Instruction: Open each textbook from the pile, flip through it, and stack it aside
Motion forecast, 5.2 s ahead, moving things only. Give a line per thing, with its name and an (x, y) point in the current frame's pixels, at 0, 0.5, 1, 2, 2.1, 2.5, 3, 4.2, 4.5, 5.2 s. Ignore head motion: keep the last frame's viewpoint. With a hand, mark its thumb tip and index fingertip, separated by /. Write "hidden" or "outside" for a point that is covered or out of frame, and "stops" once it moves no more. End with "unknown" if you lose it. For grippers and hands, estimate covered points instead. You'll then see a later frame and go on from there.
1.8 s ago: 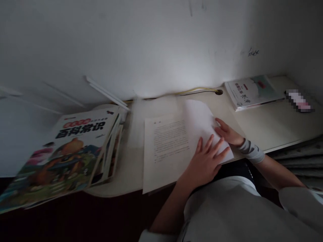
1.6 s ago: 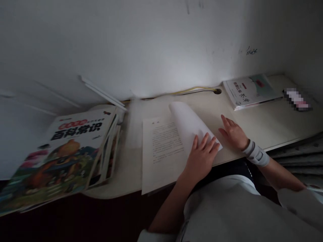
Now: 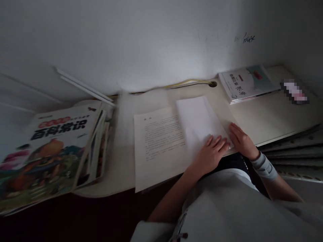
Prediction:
pink history textbook: (182, 140) (184, 138) (185, 139) (188, 135) (188, 135) (190, 138) (191, 137) (189, 141) (189, 140) (194, 135)
left hand: (222, 153)/(228, 145) (213, 137)/(211, 125) (217, 129)/(208, 115) (183, 118)/(176, 110) (182, 118)/(175, 111) (130, 136)/(127, 128) (124, 146)/(120, 141) (150, 151)/(151, 151) (151, 156)/(148, 148) (194, 127)/(187, 109)
right hand: (231, 134)/(228, 126) (227, 137)/(228, 127) (230, 132)/(234, 121) (189, 154)/(186, 135) (188, 154)/(187, 136) (193, 150)/(190, 134) (193, 146)/(193, 136) (194, 144)/(192, 133) (195, 138)/(192, 132) (202, 127)/(199, 115)

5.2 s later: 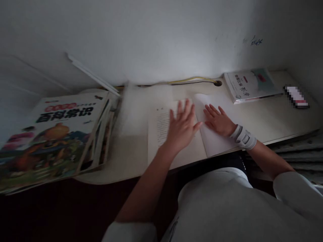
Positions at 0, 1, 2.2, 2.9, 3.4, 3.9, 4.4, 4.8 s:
pink history textbook: (197, 131) (200, 131) (199, 131) (200, 131) (198, 130) (200, 130) (204, 122) (235, 120)
clear plastic book cover: (194, 129) (200, 130) (185, 132) (184, 132) (183, 132) (185, 132) (192, 127) (208, 127)
left hand: (198, 122)/(191, 105) (205, 121)/(199, 109) (163, 112)/(186, 115) (197, 124)/(188, 114) (164, 135)/(158, 125) (160, 136)/(160, 129) (157, 133)/(159, 127) (150, 132)/(152, 128)
right hand: (205, 123)/(202, 112) (230, 109)/(237, 112) (178, 114)/(176, 111) (200, 115)/(199, 103) (180, 138)/(176, 135) (170, 139)/(170, 140) (205, 112)/(206, 116) (256, 115)/(251, 114)

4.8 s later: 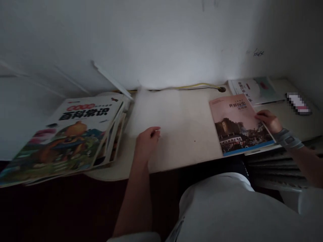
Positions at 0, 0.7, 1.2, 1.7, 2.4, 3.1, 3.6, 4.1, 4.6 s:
left hand: (158, 132)/(160, 128) (224, 128)/(216, 118) (225, 128)/(216, 118) (225, 128)/(216, 117) (225, 128)/(216, 118) (225, 128)/(216, 118) (233, 122)/(234, 126) (236, 119)/(232, 124) (208, 128)/(207, 131)
right hand: (259, 119)/(254, 118) (251, 118)/(249, 115) (252, 118)/(251, 114) (250, 120)/(250, 117) (254, 120)/(252, 119) (255, 120)/(252, 118) (240, 132)/(234, 118) (243, 131)/(241, 113) (213, 124)/(209, 110)

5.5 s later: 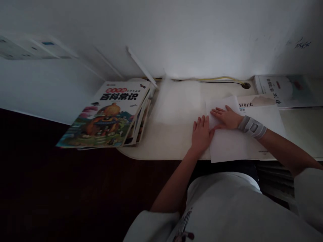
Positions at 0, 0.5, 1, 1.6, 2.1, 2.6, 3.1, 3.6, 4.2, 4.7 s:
pink history textbook: (242, 128) (241, 128) (242, 125) (243, 126) (245, 125) (243, 127) (241, 127) (239, 127) (236, 128) (234, 130)
clear plastic book cover: (220, 128) (219, 129) (219, 126) (219, 126) (219, 127) (220, 127) (219, 128) (218, 128) (212, 130) (211, 131)
left hand: (213, 129)/(207, 117) (211, 129)/(208, 119) (207, 132)/(208, 118) (204, 132)/(208, 118) (206, 133)/(210, 120) (208, 134)/(212, 122) (210, 133)/(214, 125) (235, 144)/(236, 132) (229, 157)/(237, 146) (228, 159)/(234, 148)
right hand: (213, 129)/(209, 114) (229, 155)/(221, 150) (223, 151)/(218, 147) (225, 147)/(220, 141) (230, 146)/(226, 138) (226, 154)/(219, 147) (224, 122)/(222, 108) (219, 104)/(221, 93) (221, 99)/(217, 94) (220, 100)/(216, 94)

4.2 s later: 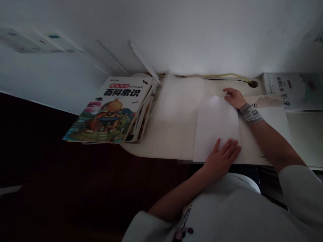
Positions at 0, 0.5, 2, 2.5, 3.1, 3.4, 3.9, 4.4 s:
pink history textbook: (239, 130) (238, 132) (264, 129) (259, 130) (261, 138) (239, 139) (231, 136) (236, 134)
clear plastic book cover: (215, 129) (214, 131) (274, 124) (264, 131) (262, 136) (239, 137) (233, 135) (238, 133)
left hand: (231, 160)/(240, 149) (229, 162)/(236, 150) (264, 99)/(263, 88) (262, 124)/(254, 109) (238, 112)/(233, 112) (214, 108)/(215, 106) (204, 105)/(205, 107) (235, 144)/(236, 128)
right hand: (226, 98)/(221, 92) (224, 98)/(221, 92) (302, 98)/(274, 104) (282, 122)/(283, 121) (283, 121)/(290, 115) (243, 113)/(249, 106) (255, 107)/(254, 107) (254, 105)/(252, 104)

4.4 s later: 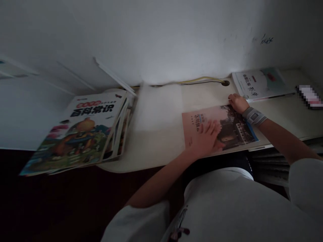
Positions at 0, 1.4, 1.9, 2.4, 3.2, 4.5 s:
clear plastic book cover: (220, 128) (215, 127) (214, 124) (216, 127) (216, 129) (214, 129)
left hand: (217, 138)/(216, 123) (180, 104)/(180, 107) (179, 113)/(179, 107) (183, 111)/(181, 116) (207, 108)/(208, 111) (209, 116)/(207, 108)
right hand: (230, 101)/(228, 100) (238, 103)/(241, 93) (244, 100)/(242, 96) (233, 97)/(238, 103) (217, 154)/(208, 140) (214, 117)/(211, 108)

